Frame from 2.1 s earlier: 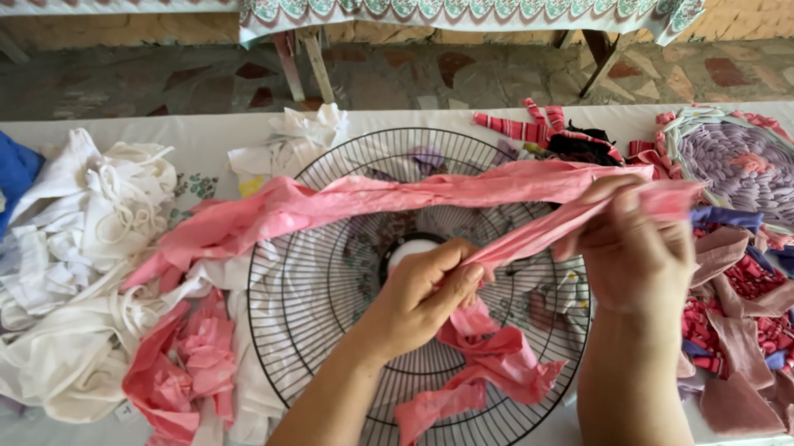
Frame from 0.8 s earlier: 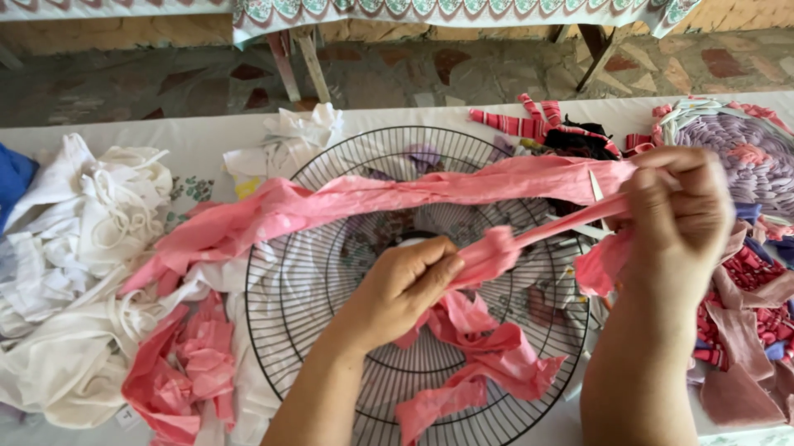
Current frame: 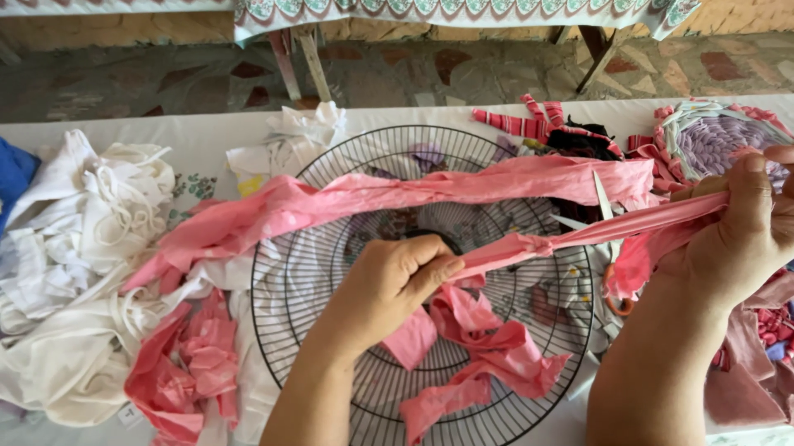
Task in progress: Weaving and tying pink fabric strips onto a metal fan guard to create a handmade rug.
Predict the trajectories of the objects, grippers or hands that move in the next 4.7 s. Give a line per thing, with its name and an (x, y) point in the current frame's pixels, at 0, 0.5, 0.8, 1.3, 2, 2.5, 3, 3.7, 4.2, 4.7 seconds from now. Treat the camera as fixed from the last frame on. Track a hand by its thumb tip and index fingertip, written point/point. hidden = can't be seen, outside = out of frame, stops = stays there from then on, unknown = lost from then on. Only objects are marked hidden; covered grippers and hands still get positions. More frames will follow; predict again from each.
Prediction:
knotted pink fabric strip: (540, 244) (520, 267) (548, 254) (543, 244) (534, 249) (526, 239) (506, 243) (510, 228) (402, 172) (407, 186)
left hand: (456, 269)/(442, 282) (497, 289)/(501, 284) (484, 281)/(478, 291) (461, 269)/(476, 254) (465, 277)/(481, 256) (456, 267)/(453, 267) (469, 273)/(474, 266) (336, 261)/(345, 257) (122, 210)/(124, 213) (250, 182)/(203, 161)
right hand: (757, 162)/(779, 160) (547, 229)/(541, 213) (657, 176)/(700, 177) (665, 166)/(693, 168) (638, 174)/(661, 166) (656, 165)/(677, 158) (547, 205)/(562, 154) (661, 189)/(668, 183) (627, 129)/(626, 131) (571, 144)/(590, 119)

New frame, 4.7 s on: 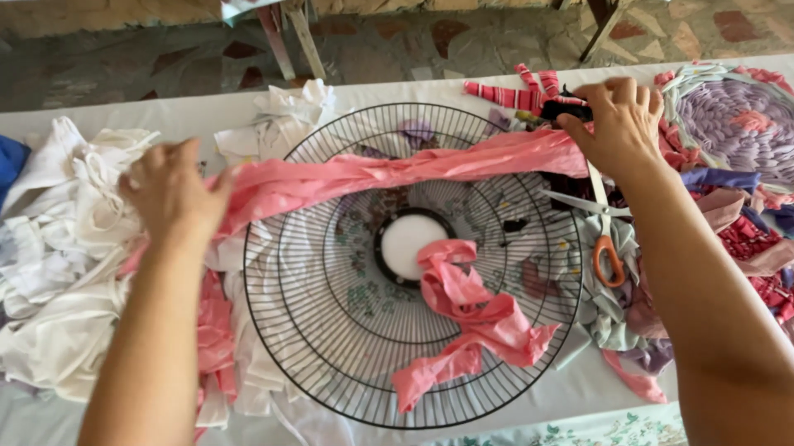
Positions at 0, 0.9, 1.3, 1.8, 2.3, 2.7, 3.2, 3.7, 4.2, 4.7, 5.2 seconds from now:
narrow pink fabric strip: hidden (483, 201) (442, 228) (431, 271) (435, 283) stops
wide pink strip with white spots: (471, 301) (471, 301) (471, 301) (471, 301) (587, 286) (478, 326) (382, 254) (294, 244) (276, 234) (340, 229) (388, 235)
short pink fabric strip: (440, 363) (440, 363) (440, 363) (440, 363) (358, 344) (337, 349) (337, 349) (337, 349) (360, 354) (505, 277) (488, 259)
left hand: (241, 165)/(195, 145) (429, 214)/(441, 203) (332, 215)/(350, 248) (418, 346)/(408, 302) (272, 289)/(266, 283) (475, 328)/(468, 243) (244, 249)/(229, 235) (102, 245)/(103, 233) (136, 210)/(109, 210) (327, 192)/(339, 188) (394, 214)/(384, 213)
right hand: (562, 118)/(581, 92) (498, 185)/(483, 190) (521, 235)/(518, 251) (505, 313)/(499, 310) (684, 198)/(684, 195) (462, 298)/(456, 290) (515, 274)/(508, 260) (497, 249)/(494, 211) (464, 334)/(451, 330) (532, 209)/(529, 196) (496, 210)/(505, 196)

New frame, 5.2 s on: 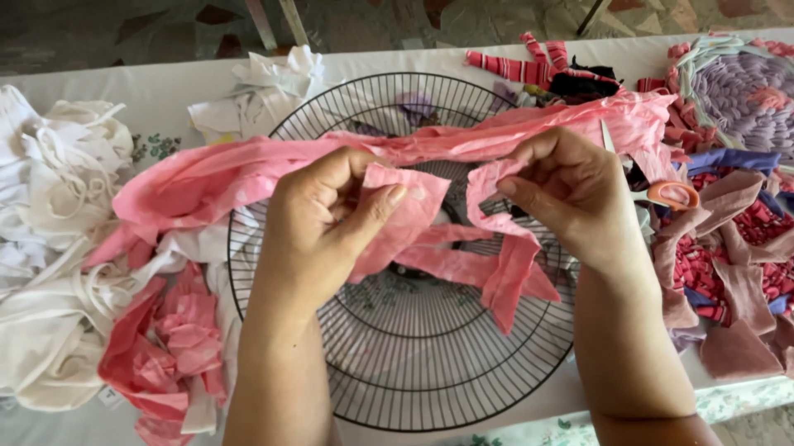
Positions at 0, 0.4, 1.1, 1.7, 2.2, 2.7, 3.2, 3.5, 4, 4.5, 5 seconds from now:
wide pink strip with white spots: (397, 217) (397, 210) (375, 206) (361, 196) (365, 201) (410, 221) (444, 221) (453, 216) (426, 195) (411, 178) (399, 183)
short pink fabric strip: (511, 242) (517, 232) (518, 228) (520, 230) (520, 229) (521, 234) (498, 273) (499, 271) (483, 233) stops
left hand: (398, 194)/(387, 192) (392, 188)/(385, 198) (384, 181)/(367, 169) (371, 173)/(346, 179) (379, 185)/(358, 186) (440, 221)/(439, 213) (447, 238)/(459, 222) (458, 241)/(439, 177) (425, 200)/(425, 195) (411, 182)/(411, 186) (372, 182)/(385, 193)
right hand: (505, 189)/(515, 173) (535, 171)/(542, 155) (584, 145)/(599, 136) (580, 147)/(594, 137) (576, 150)/(587, 141) (530, 179)/(535, 165) (469, 245)/(462, 224) (473, 233)/(460, 228) (483, 215)/(476, 191) (664, 203)/(682, 192) (625, 248)/(663, 196)

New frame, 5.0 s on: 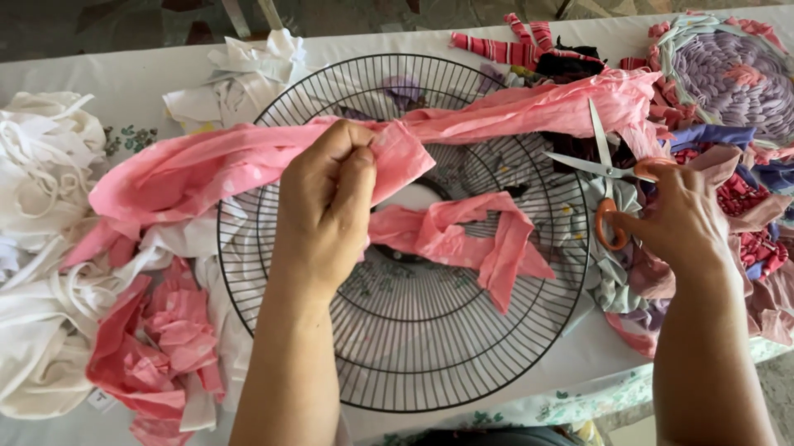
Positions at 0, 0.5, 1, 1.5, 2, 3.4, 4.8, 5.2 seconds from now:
wide pink strip with white spots: (397, 159) (391, 154) (410, 160) (410, 163) (425, 174) (424, 165) (431, 213) (380, 177)
short pink fabric strip: (490, 217) (490, 217) (490, 217) (490, 217) (490, 217) (490, 217) (466, 208) (437, 194)
orange-handled scissors: (609, 172) (619, 181) (701, 156) (484, 241) (467, 231) (500, 232) (624, 65) (650, 64)
left hand: (368, 160)/(382, 170) (369, 154)/(378, 162) (407, 168)/(407, 119) (419, 170)/(410, 128) (433, 179)/(396, 93) (429, 168)/(399, 96) (459, 219)/(459, 182) (419, 174)/(424, 156)
right hand: (611, 220)/(647, 168) (629, 229)/(660, 188) (666, 216)/(692, 181) (503, 302)/(488, 285) (488, 273)/(484, 283) (494, 292)/(485, 278) (492, 186)/(515, 160) (509, 167)/(507, 141)

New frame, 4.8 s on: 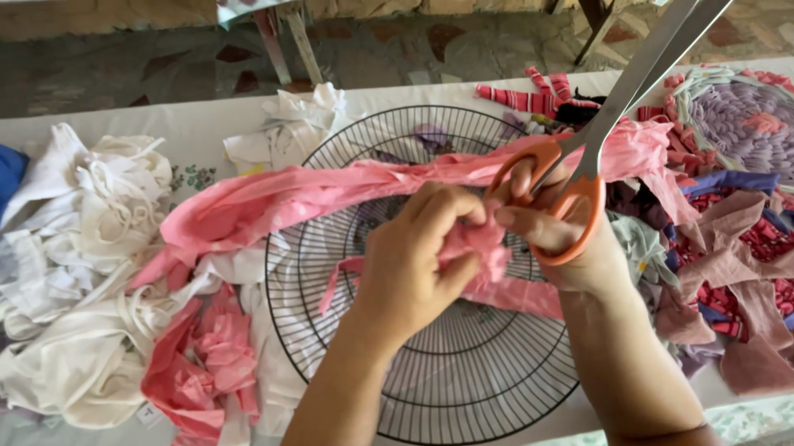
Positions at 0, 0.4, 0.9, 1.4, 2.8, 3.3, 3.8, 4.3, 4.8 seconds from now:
wide pink strip with white spots: (449, 245) (403, 212) (430, 224) (405, 212) (186, 245) (412, 250) (444, 243) (427, 231) (448, 244)
short pink fabric strip: (481, 242) (455, 228) (469, 233) (463, 233) (343, 212) (497, 254) (496, 225) (468, 216) (485, 234)
orange-handled scissors: (591, 139) (613, 138) (590, 159) (589, 165) (664, 139) (599, 184) (586, 177) (610, 165) (631, 169)
left hand: (476, 251)/(474, 218) (439, 210)/(444, 194) (488, 255)/(466, 193) (442, 201)/(445, 199) (65, 229)/(73, 232) (464, 237)/(407, 146) (492, 261)/(486, 227) (475, 231)/(463, 222) (489, 248)/(489, 230)
right hand: (506, 222)/(528, 199) (522, 205)/(521, 181) (499, 225)/(499, 215) (485, 231)/(499, 208) (569, 212)/(576, 190) (530, 269)/(515, 229) (507, 248)/(506, 217) (503, 230)/(511, 204) (509, 236)/(521, 199)

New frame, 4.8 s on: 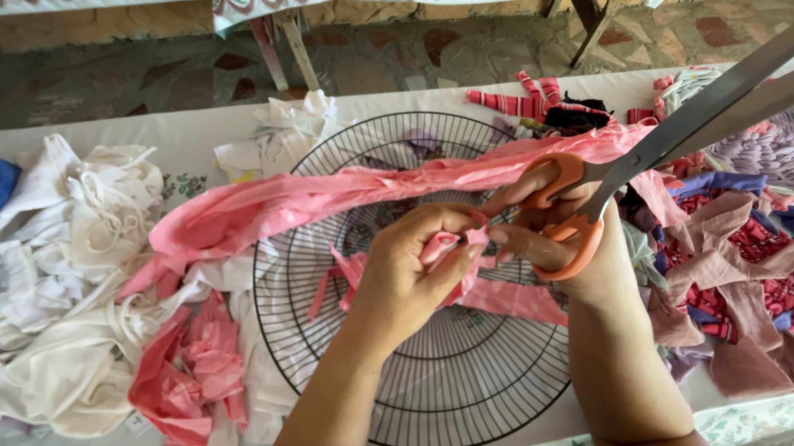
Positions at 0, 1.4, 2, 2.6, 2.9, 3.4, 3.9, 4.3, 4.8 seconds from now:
wide pink strip with white spots: (437, 248) (435, 249) (439, 250) (441, 252) (445, 252) (380, 225) (348, 219) (364, 224) (364, 222)
short pink fabric strip: (474, 238) (475, 221) (485, 228) (485, 236) (485, 230) (428, 188) (399, 179) (416, 189) (416, 188)
orange-handled scissors: (617, 172) (608, 174) (614, 174) (620, 165) (627, 170) (543, 181) (465, 252) (469, 245) (473, 246)
left hand: (478, 251)/(477, 233) (474, 241)/(476, 224) (498, 265)/(476, 239) (481, 261)/(473, 252) (499, 263)/(483, 236) (419, 211)/(420, 199) (400, 190)/(395, 193) (405, 198)/(409, 202) (399, 198)/(406, 199)
right hand: (498, 240)/(510, 203) (494, 241)/(509, 201) (495, 239)/(512, 211) (505, 237)/(517, 203) (502, 230)/(515, 202) (516, 233)/(499, 212) (462, 302)/(479, 282) (465, 293)/(481, 280) (470, 290)/(500, 280)

